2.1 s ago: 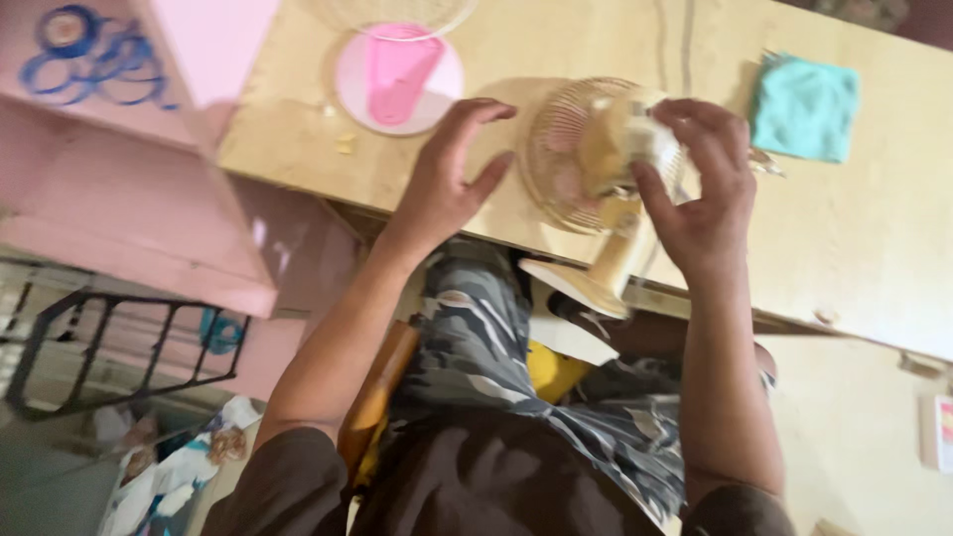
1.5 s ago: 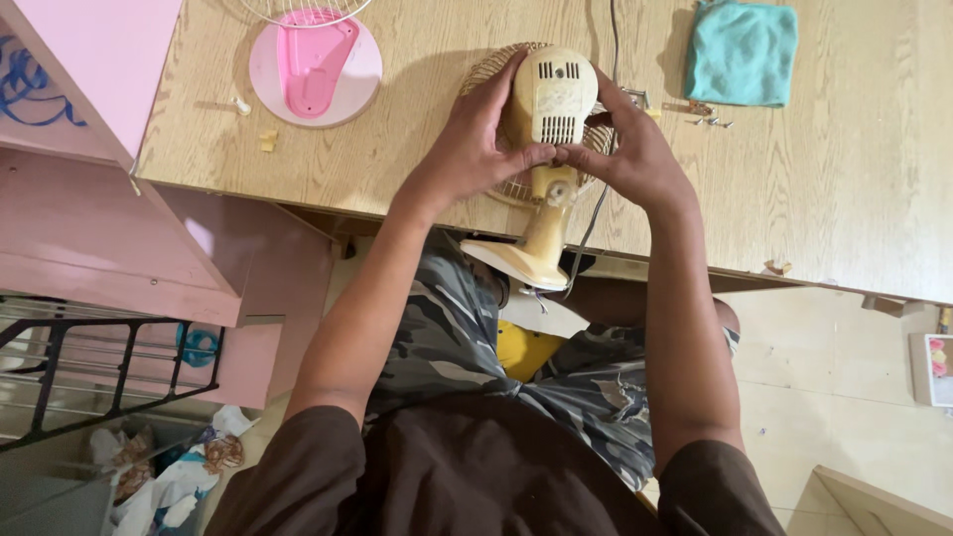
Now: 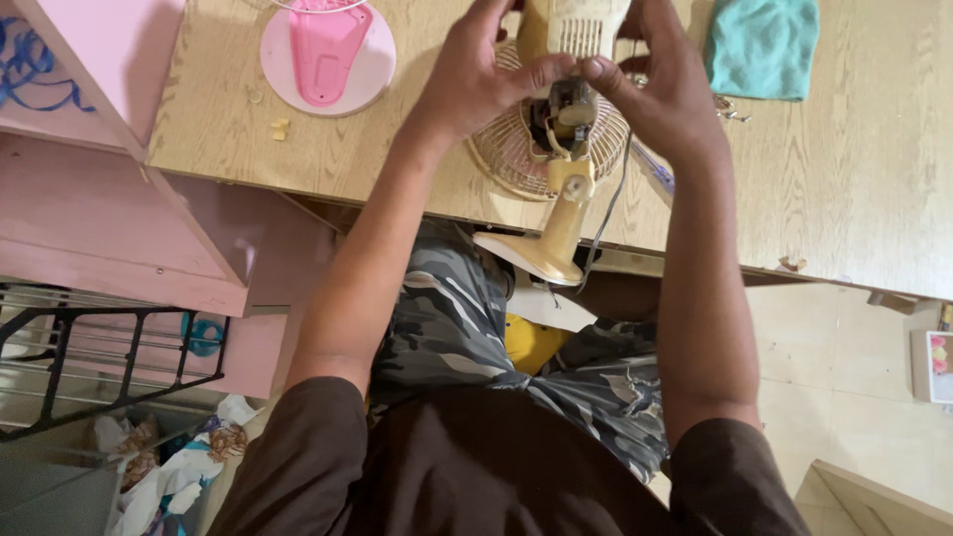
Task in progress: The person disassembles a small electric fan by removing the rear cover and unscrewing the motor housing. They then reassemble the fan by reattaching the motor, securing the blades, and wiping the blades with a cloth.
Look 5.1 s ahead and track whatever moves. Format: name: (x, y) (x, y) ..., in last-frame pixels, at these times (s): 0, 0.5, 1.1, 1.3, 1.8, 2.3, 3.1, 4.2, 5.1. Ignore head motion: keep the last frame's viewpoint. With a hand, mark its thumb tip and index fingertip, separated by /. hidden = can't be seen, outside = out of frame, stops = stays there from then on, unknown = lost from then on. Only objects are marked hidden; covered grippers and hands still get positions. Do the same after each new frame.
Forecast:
small cream electric fan: (560, 152) (560, 152) (560, 152) (560, 152) (560, 152) (560, 152) (559, 144) (544, 174) (551, 175)
cream vented motor cover: (581, 24) outside outside outside (460, 17) stops
clear purple screwdriver: (654, 167) (654, 167) (654, 167) (654, 167) (654, 167) (654, 167) (654, 167) (724, 200) (700, 178)
left hand: (561, 81)/outside outside (463, 18)/outside (459, 14)/outside (470, 25)/outside (562, 159)/(562, 109) (587, 186)/(552, 150) (539, 245)/(518, 189) (553, 230)/(536, 198)
right hand: (575, 79)/outside (495, 10)/outside (479, 32)/outside (474, 31)/outside outside (682, 169)/(698, 134) (717, 220)/(728, 206) (770, 211)/(765, 211) (770, 199)/(769, 191)

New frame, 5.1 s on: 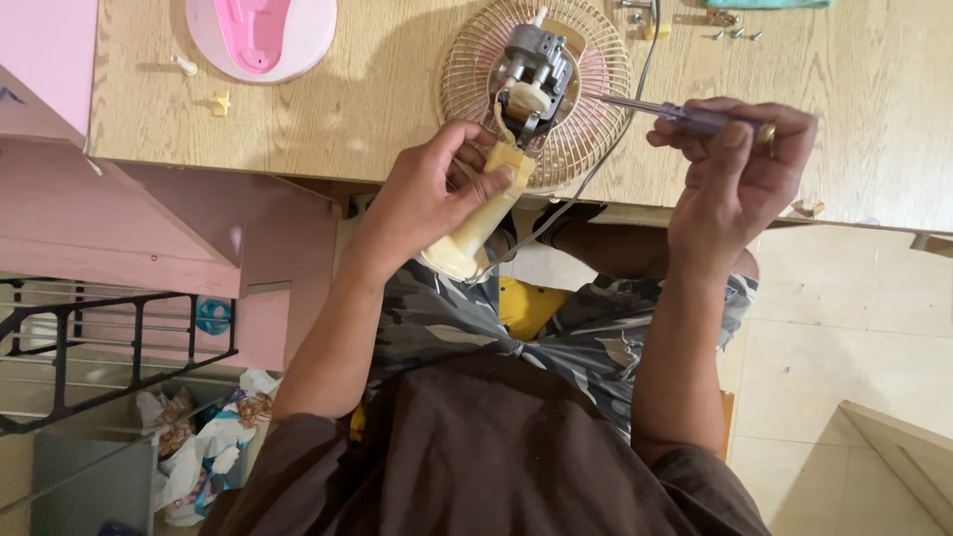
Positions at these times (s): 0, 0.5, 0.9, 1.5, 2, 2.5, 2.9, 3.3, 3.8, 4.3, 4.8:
small cream electric fan: (518, 127) (519, 125) (523, 125) (524, 124) (513, 110) (514, 108) (514, 106) (543, 104) (547, 94) (557, 80) (521, 41)
clear purple screwdriver: (677, 113) (679, 157) (630, 150) (669, 117) hidden hidden hidden (758, 82) (772, 111) (684, 129) (655, 124)
metal link with yellow plastic end: (645, 21) (645, 21) (645, 21) (645, 21) outside (670, 20) (707, 40) (740, 58) (763, 52) stops
left hand: (510, 185)/(494, 152) (502, 73)/(507, 17) (530, 68)/(533, 25) (514, 65)/(513, 27) (499, 53)/(498, 16) (500, 46)/(499, 13) (506, 40)/(502, 9) (548, 33)/outside (557, 35)/outside (559, 58)/outside (507, 18)/outside
right hand: (740, 125)/(742, 116) (712, 103)/(701, 94) (581, 142)/(615, 87) (642, 104)/(658, 82) (635, 13)/outside (647, 16)/(650, 11) (747, 72)/(750, 64) (750, 62)/(753, 51) (754, 86)/(751, 76) (670, 52)/(685, 13) (633, 61)/(641, 43)

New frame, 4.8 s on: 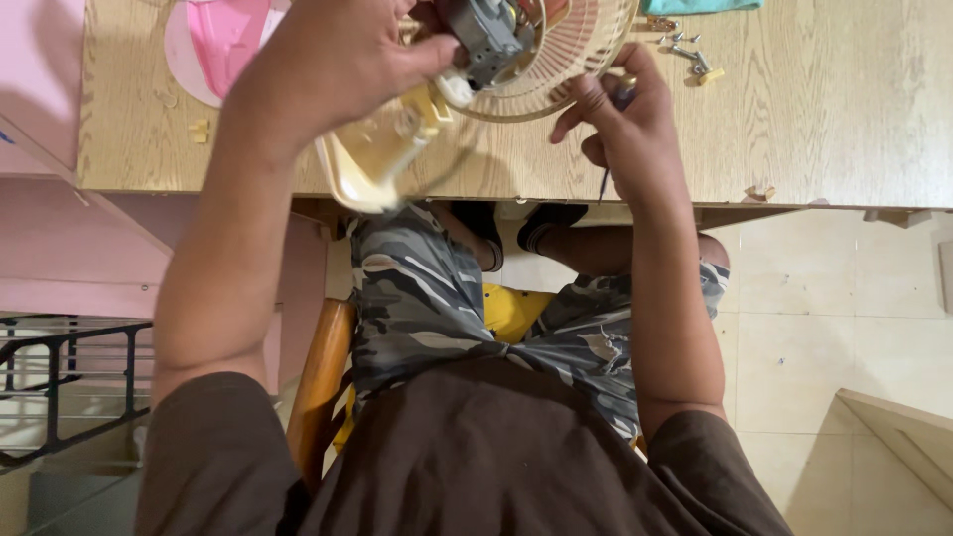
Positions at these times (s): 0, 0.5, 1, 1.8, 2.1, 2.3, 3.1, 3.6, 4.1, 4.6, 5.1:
small cream electric fan: (476, 67) (456, 90) (454, 105) (457, 108) (461, 104) (463, 102) (467, 101) (463, 104) (460, 108) stops
clear purple screwdriver: (614, 134) (580, 204) (594, 215) (661, 126) (621, 100) (597, 97) stops
left hand: (453, 50)/(443, 13) (435, 63)/(487, 44) (465, 60)/(517, 32) (479, 67)/(505, 29) (504, 98)/(495, 59) (494, 84)/(491, 55) (497, 86)/(494, 65) (498, 89)/(495, 71) (499, 90)/(496, 82) stops
right hand: (578, 79)/(586, 61) (527, 167)/(530, 190) (539, 179)/(541, 203) (722, 98)/(684, 100) (648, 103)/(649, 98) (622, 104)/(623, 91) (642, 76)/(626, 94) (661, 75)/(638, 80) (643, 76)/(638, 82) (616, 88)/(626, 93) (613, 94)/(629, 89)

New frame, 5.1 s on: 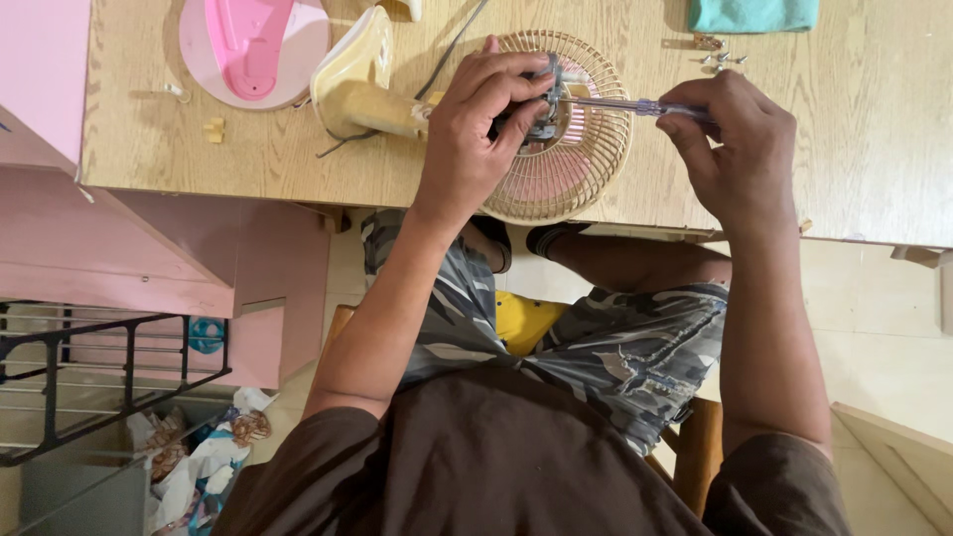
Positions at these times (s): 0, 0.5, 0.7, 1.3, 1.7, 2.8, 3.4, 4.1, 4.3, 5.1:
clear purple screwdriver: (643, 107) (641, 109) (635, 111) (641, 111) (631, 127) (640, 116) (644, 103) (644, 100) (648, 99) (662, 106)
left hand: (547, 102)/(545, 94) (548, 102)/(546, 93) (547, 102)/(545, 95) (546, 108)/(546, 96) (544, 104)/(544, 96) (548, 105)/(548, 89) (542, 99)/(543, 87) (694, 133)/(714, 87) (687, 131)/(703, 89) (678, 134)/(697, 95)
right hand: (659, 112)/(677, 108) (658, 115)/(669, 109) (661, 126)/(654, 118) (655, 121)/(653, 101) (650, 145)/(642, 130) (654, 134)/(647, 101) (686, 102)/(703, 96) (728, 113)/(736, 83) (726, 116)/(738, 95) (721, 123)/(734, 102)

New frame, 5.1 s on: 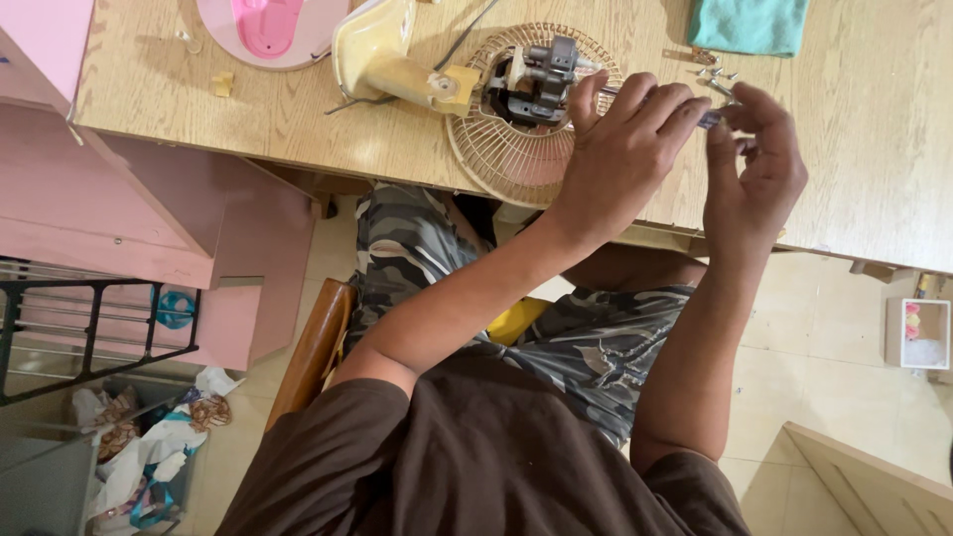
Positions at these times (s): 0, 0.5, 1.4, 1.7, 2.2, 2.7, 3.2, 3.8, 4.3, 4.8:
left hand: (675, 133)/(697, 96) (684, 144)/(703, 98) (658, 136)/(687, 93) (662, 132)/(685, 87) (657, 137)/(681, 92) (556, 95)/(562, 64) (574, 81)/(578, 72) (570, 81)/(579, 72) (576, 85)/(581, 74) (578, 79)/(578, 73)
right hand: (715, 128)/(728, 108) (703, 128)/(726, 112) (716, 118)/(717, 107) (715, 115)/(726, 100) (692, 115)/(701, 107) (701, 112)/(718, 109) (710, 107)/(735, 93) (716, 111)/(742, 84) (714, 110)/(745, 91) (710, 112)/(734, 96)

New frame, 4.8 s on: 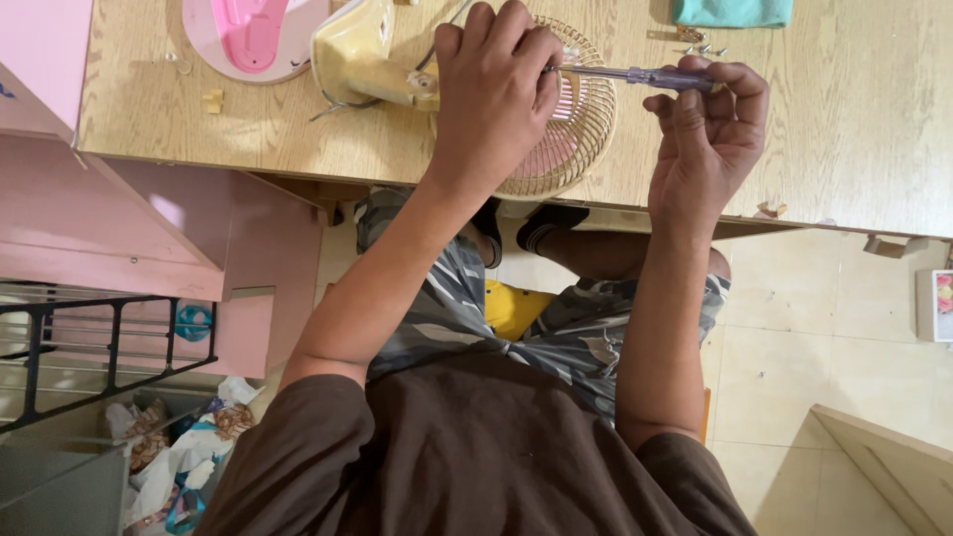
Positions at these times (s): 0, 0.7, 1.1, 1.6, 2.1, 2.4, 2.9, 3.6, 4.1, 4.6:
small cream electric fan: (481, 95) (482, 96) (474, 92) (474, 92) (474, 92) (474, 92) (492, 90) (484, 101) (475, 113) (475, 114)
clear purple screwdriver: (637, 74) (669, 94) (785, 120) (811, 143) (807, 136) (806, 137) (753, 130) (648, 43) (607, 81) (607, 89)
small metal screw: hidden hidden (661, 111) hidden hidden hidden (673, 89) stops
left hand: (552, 68)/(550, 62) (594, 77)/(578, 68) (646, 121)/(653, 107) (684, 62)/(692, 75) (657, 70)/(651, 90) (662, 72)/(682, 64) (572, 66)/(575, 13) (537, 89)/(544, 31) (525, 104)/(531, 43) (529, 108)/(539, 42)
right hand: (689, 92)/(712, 74) (719, 96)/(732, 83) (845, 132)/(860, 128) (868, 145)/(878, 145) (863, 143)/(871, 140) (862, 145)/(872, 143) (809, 128)/(815, 122) (693, 43)/(693, 36) (647, 80)/(649, 72) (646, 91)/(648, 84)

